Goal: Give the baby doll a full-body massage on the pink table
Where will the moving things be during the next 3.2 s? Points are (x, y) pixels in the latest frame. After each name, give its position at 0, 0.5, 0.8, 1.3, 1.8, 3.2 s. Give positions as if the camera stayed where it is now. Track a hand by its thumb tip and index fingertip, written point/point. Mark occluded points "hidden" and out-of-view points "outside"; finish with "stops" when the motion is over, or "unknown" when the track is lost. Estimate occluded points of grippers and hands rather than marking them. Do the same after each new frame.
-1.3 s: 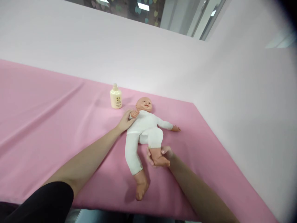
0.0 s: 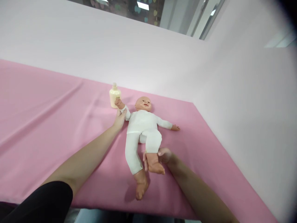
left hand: (126, 109)/(125, 106) (138, 123)/(141, 117) (137, 123)/(142, 119) (137, 123)/(142, 118) (136, 119)/(138, 113) (136, 120)/(139, 116)
right hand: (157, 153)/(144, 158) (157, 131)/(149, 136) (156, 131)/(147, 136) (155, 131)/(147, 137) (156, 133)/(147, 139) (154, 134)/(149, 137)

